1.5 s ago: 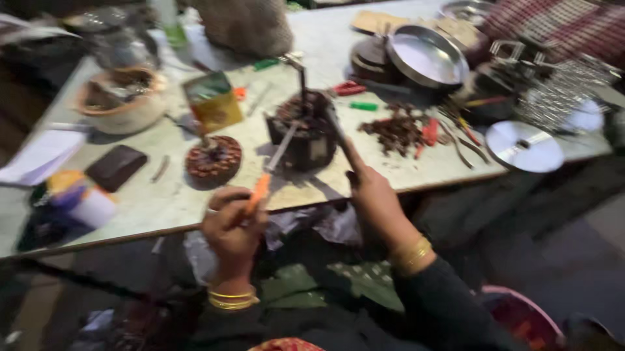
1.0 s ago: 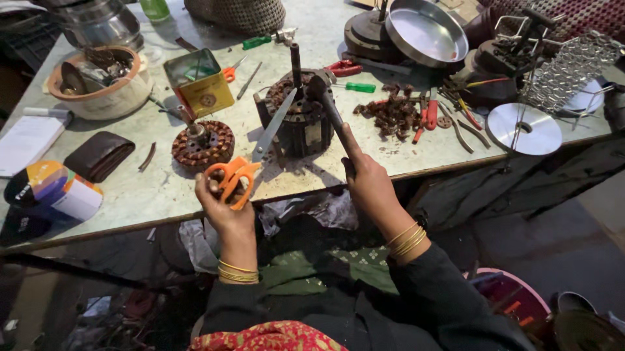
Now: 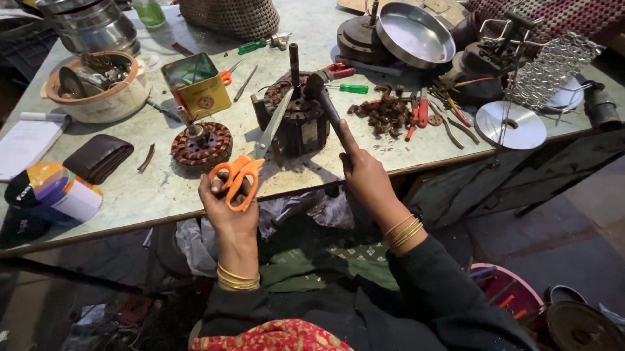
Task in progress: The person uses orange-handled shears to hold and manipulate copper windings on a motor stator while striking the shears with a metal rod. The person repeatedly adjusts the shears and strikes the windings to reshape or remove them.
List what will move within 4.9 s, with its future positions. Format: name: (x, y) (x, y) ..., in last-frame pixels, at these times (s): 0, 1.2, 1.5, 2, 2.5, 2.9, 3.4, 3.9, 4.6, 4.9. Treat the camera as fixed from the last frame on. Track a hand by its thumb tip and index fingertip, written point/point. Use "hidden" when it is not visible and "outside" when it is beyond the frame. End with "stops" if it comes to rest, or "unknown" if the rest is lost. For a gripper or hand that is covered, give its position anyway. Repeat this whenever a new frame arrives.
orange-handled shears: (255, 158) (228, 161) (240, 164) (244, 162) (256, 166) (248, 163) (253, 160) (258, 164) (270, 150) (270, 149)
left hand: (201, 175)/(215, 192) (163, 179)/(183, 189) (204, 182)/(215, 191) (223, 184)/(221, 175) (227, 189)/(224, 178) (226, 186)/(219, 177) (236, 184)/(226, 179) (246, 189)/(233, 185) (265, 174)/(249, 169) (263, 163)/(253, 177)

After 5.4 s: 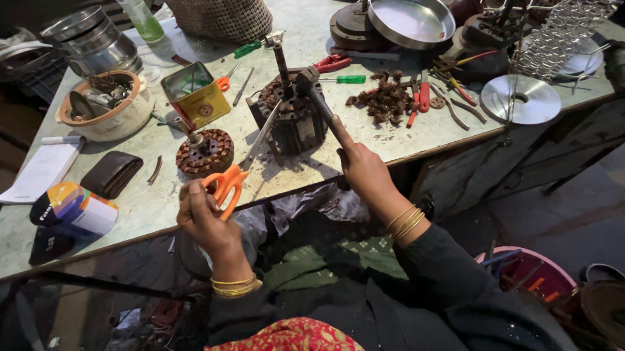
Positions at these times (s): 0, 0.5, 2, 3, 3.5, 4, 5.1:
orange-handled shears: (242, 169) (244, 164) (255, 170) (278, 168) (300, 167) (330, 141) (271, 163)
left hand: (192, 186)/(209, 196) (187, 189)/(208, 199) (206, 191)/(224, 187) (284, 208)/(280, 184) (335, 211)/(328, 187) (344, 159)/(339, 145) (223, 191)/(239, 177)

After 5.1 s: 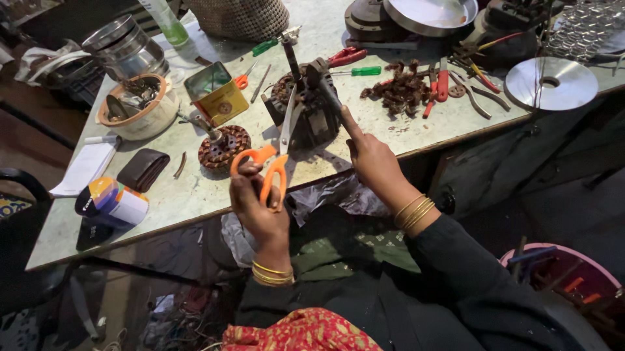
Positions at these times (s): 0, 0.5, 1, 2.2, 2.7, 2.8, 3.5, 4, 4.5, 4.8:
orange-handled shears: (280, 153) (290, 151) (287, 151) (282, 143) (276, 148) (274, 148) (275, 143) (273, 146) (274, 180) (267, 173)
claw hammer with metal handle: (336, 104) (335, 105) (334, 106) (335, 109) (331, 113) (330, 111) (344, 86) (318, 83) (332, 110) (340, 102)
dark motor stator with upright shaft: (304, 110) (304, 110) (304, 110) (304, 110) (304, 110) (304, 110) (304, 110) (297, 103) (305, 125) (304, 121)
left hand: (234, 181)/(250, 167) (265, 177)/(268, 158) (282, 181)/(261, 161) (281, 172)/(275, 159) (263, 178)/(268, 182) (256, 181)/(264, 185) (273, 188)/(269, 175) (267, 187)/(266, 179) (264, 232)/(262, 218) (245, 218)/(252, 214)
right hand: (351, 147)/(346, 106) (348, 146)/(344, 107) (347, 148)/(343, 108) (347, 153)/(341, 110) (346, 157)/(339, 114) (345, 155)/(338, 112) (347, 118)/(351, 80) (331, 107)/(323, 76) (347, 137)/(336, 100) (347, 141)/(349, 104)

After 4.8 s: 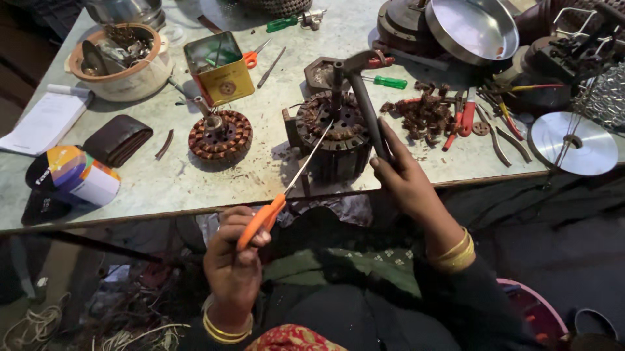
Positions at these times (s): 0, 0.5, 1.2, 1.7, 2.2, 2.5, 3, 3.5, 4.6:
orange-handled shears: (284, 195) (281, 193) (277, 193) (278, 195) (278, 194) (278, 190) (279, 191) (277, 190) (267, 187)
claw hammer with metal handle: (370, 117) (367, 132) (416, 141) (417, 147) (365, 151) (530, 104) (531, 116) (470, 126) (373, 140)
left hand: (253, 250)/(258, 240) (224, 240)/(240, 233) (219, 233)/(239, 223) (231, 231)/(247, 224) (239, 228)/(250, 226) (239, 222)/(250, 227) (246, 224)/(250, 232) (241, 227)/(250, 227) (200, 202)/(221, 210)
right hand: (370, 163)/(379, 121) (370, 176)/(379, 136) (407, 204)/(416, 152) (409, 183)/(409, 139) (401, 192)/(401, 140) (437, 175)/(474, 130) (443, 189)/(481, 133) (421, 167)/(453, 125) (384, 194)/(387, 147)

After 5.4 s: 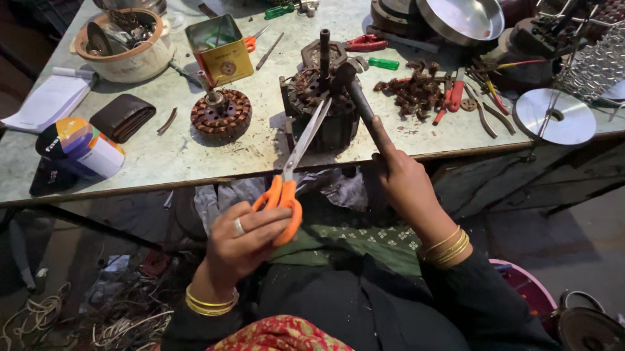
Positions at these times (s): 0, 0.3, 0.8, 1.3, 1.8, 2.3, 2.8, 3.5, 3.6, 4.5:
orange-handled shears: (287, 176) (291, 178) (305, 179) (307, 168) (276, 165) (302, 171) (274, 159) (288, 159) (286, 158) (276, 159)
claw hammer with metal handle: (366, 114) (365, 112) (364, 112) (363, 112) (365, 110) (362, 111) (363, 111) (366, 113) (370, 115) (418, 72)
left hand: (283, 232)/(281, 222) (291, 237)/(290, 220) (316, 244)/(318, 220) (320, 228)/(321, 202) (217, 201)/(233, 193) (315, 216)/(304, 205) (216, 184)/(227, 169) (249, 200)/(267, 200) (241, 191)/(261, 196) (228, 183)/(243, 196)
right hand: (376, 161)/(377, 116) (374, 161)/(377, 116) (374, 163)/(376, 115) (373, 161)/(376, 116) (372, 160)/(376, 113) (372, 163)/(375, 116) (372, 163)/(376, 116) (376, 161)/(381, 117) (378, 164)/(386, 120) (416, 149)/(440, 88)

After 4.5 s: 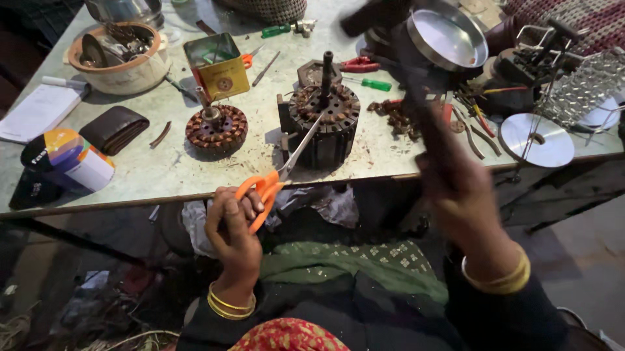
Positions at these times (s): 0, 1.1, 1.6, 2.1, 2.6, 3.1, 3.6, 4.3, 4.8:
orange-handled shears: (280, 175) (283, 172) (280, 172) (268, 172) (263, 182) (284, 183) (289, 170) stops
claw hammer with metal handle: (418, 98) (456, 129) (380, 128) (370, 114) (366, 121) (364, 121) (363, 120) (392, 112) (387, 126)
left hand: (232, 199)/(246, 213) (239, 192)/(249, 206) (244, 191)/(250, 202) (207, 186)/(220, 201) (203, 191)/(219, 207) (277, 228)/(272, 211) (283, 213)/(276, 195) (287, 201)/(280, 195) (277, 194)/(275, 193)
right hand: (416, 168)/(438, 113) (433, 148)/(471, 107) (391, 172)/(397, 121) (379, 162)/(382, 119) (372, 166)/(377, 123) (371, 166)/(375, 125) (370, 167)/(374, 125) (395, 161)/(415, 115) (407, 180)/(411, 131)

